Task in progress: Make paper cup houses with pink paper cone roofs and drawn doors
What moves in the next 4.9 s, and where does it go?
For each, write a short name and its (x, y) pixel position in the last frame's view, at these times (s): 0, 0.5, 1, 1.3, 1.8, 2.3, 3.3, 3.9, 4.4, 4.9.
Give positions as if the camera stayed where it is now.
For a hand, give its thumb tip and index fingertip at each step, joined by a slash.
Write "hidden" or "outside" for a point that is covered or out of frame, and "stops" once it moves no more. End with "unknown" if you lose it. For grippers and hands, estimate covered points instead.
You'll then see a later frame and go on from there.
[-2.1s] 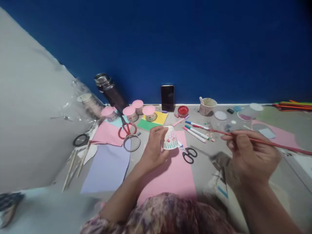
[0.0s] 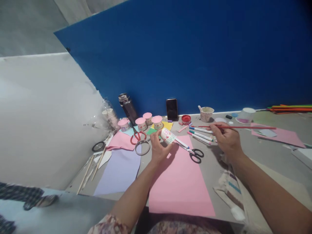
white paper cup with drawings: (167, 136) (167, 136) (167, 137) (167, 136) (166, 137) (169, 137) (166, 136) (182, 145) (184, 142) (173, 141)
long red paintbrush: (233, 127) (201, 96) (189, 99) (191, 103) (189, 99) (184, 100) stops
left hand: (170, 143)/(163, 131) (170, 142)/(162, 131) (171, 142)/(162, 131) (170, 141)/(162, 131) (171, 139)/(162, 131) (169, 137)/(163, 130) (163, 136)/(164, 133) (179, 152)/(177, 134) (178, 154)/(175, 132) (168, 149)/(170, 135)
right hand: (212, 124)/(210, 127) (192, 103)/(194, 106) (185, 104)/(188, 106) (186, 109)/(189, 110) (185, 104)/(188, 106) (184, 105)/(188, 104) (188, 141)/(186, 136) (188, 148)/(180, 133) (190, 153)/(179, 131) (193, 134)/(192, 131)

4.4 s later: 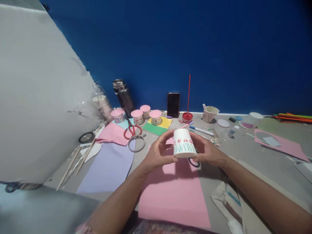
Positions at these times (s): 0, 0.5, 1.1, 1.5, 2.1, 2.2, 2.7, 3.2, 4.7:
white paper cup with drawings: (184, 143) (171, 140) (168, 151) (167, 154) (167, 154) (167, 154) (167, 154) (167, 154) (164, 151)
left hand: (179, 159)/(176, 132) (166, 149)/(169, 134) (164, 160)/(170, 147) (143, 148)/(142, 139) (153, 131)/(153, 128) (152, 131)/(152, 130) (151, 132)/(151, 132) (152, 134)/(153, 134) (162, 148)/(158, 143)
right hand: (192, 160)/(180, 131) (194, 135)/(193, 131) (191, 151)/(193, 153) (192, 144)/(196, 148) (208, 129)/(209, 133) (210, 128)/(211, 133) (207, 132)/(207, 131) (208, 132)/(207, 131) (204, 134)/(202, 134)

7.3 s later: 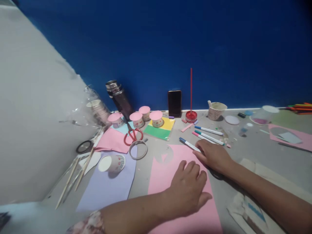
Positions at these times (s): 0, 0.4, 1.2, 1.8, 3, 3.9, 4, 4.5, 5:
metal bangle ring: (138, 150) (138, 150) (141, 148) (191, 163) (189, 158) stops
white marker with blue cap: (190, 145) (190, 145) (194, 140) (205, 139) (213, 162) (205, 147) stops
white marker with pink end: (203, 138) (203, 138) (203, 138) (203, 138) (203, 138) (203, 138) (205, 138) (215, 160) (231, 137)
pink marker cap: (195, 134) (195, 134) (195, 134) (195, 134) (195, 134) (195, 134) (195, 134) (192, 166) (216, 190)
left hand: (213, 198)/(203, 179) (172, 190)/(172, 179) (145, 152)/(144, 137) (194, 182)/(196, 155) (194, 167)/(194, 170) (188, 163)/(192, 159) (188, 162)/(192, 153) (195, 167)/(192, 171) (217, 192)/(216, 181)
right hand: (195, 150)/(198, 150) (194, 152)/(198, 153) (199, 143)/(200, 145) (212, 148)/(205, 141) (210, 162)/(206, 163) (214, 144)/(216, 147) (213, 143)/(216, 146) (209, 162)/(206, 163) (218, 134)/(217, 138)

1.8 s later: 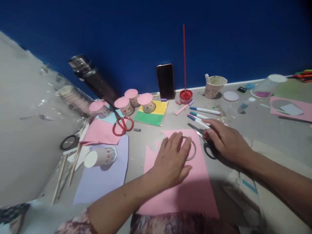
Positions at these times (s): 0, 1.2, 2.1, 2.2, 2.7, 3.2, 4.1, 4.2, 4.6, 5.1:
metal bangle ring: (186, 149) (183, 144) (183, 144) (183, 144) (183, 144) (183, 144) (180, 144) (180, 145) (184, 146) (187, 152)
white marker with blue cap: (201, 122) (210, 147) (201, 129) (201, 130) (199, 130) stops
white marker with pink end: (197, 116) (197, 116) (197, 116) (200, 121) (214, 149) (233, 119) (197, 140) (195, 139) (196, 146) (204, 149)
pink marker cap: (193, 114) (193, 114) (193, 114) (193, 114) (187, 152) (211, 171) (208, 168) stops
left hand: (189, 166)/(191, 140) (189, 154)/(188, 156) (182, 150)/(187, 145) (182, 149)/(186, 139) (189, 154)/(187, 157) (212, 175)/(211, 164) (180, 159)/(184, 164) (180, 158)/(184, 163) (184, 160)/(186, 161) (183, 165)/(185, 168)
right hand: (208, 130)/(201, 123) (207, 148)/(202, 148) (210, 125)/(212, 129) (209, 125)/(212, 128) (205, 148)/(202, 148) (216, 115)/(214, 119) (206, 150)/(193, 141) (206, 149)/(192, 142) (202, 149)/(195, 144) (203, 146)/(193, 142)

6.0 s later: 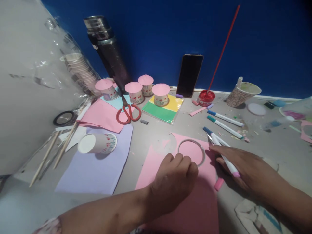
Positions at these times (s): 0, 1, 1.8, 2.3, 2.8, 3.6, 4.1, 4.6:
white marker with pink end: (226, 159) (225, 157) (232, 157) (189, 120) (178, 127) (213, 129) (229, 165) (218, 188)
left hand: (181, 172)/(189, 173) (183, 170)/(190, 172) (191, 180)/(194, 177) (194, 177)/(194, 174) (190, 177)/(193, 178) (192, 176)/(193, 172) (190, 172)/(200, 161) (189, 170)/(204, 156)
right hand: (219, 161)/(209, 150) (222, 163)/(208, 152) (225, 157)/(215, 148) (182, 115)/(190, 124) (170, 123)/(178, 129) (207, 126)/(211, 137) (222, 162)/(218, 164) (208, 188)/(206, 188)

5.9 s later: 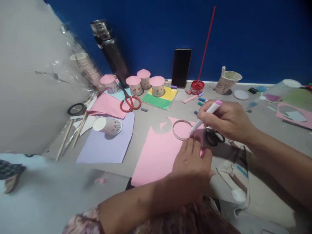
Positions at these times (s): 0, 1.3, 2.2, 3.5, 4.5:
metal bangle ring: (183, 130) (181, 134) (184, 130) (170, 125) (163, 116)
white marker with pink end: (206, 116) (167, 122) (205, 99) (225, 110) (233, 111)
pink marker cap: (202, 153) (202, 153) (202, 153) (202, 153) (204, 146)
left hand: (215, 176)/(207, 151) (211, 163)/(205, 148) (210, 164)/(203, 149) (171, 132)/(169, 110) (203, 146)/(199, 147)
right hand: (198, 113)/(202, 122) (161, 125)/(168, 127) (198, 96)/(204, 106) (223, 110)/(218, 112) (229, 106)/(227, 111)

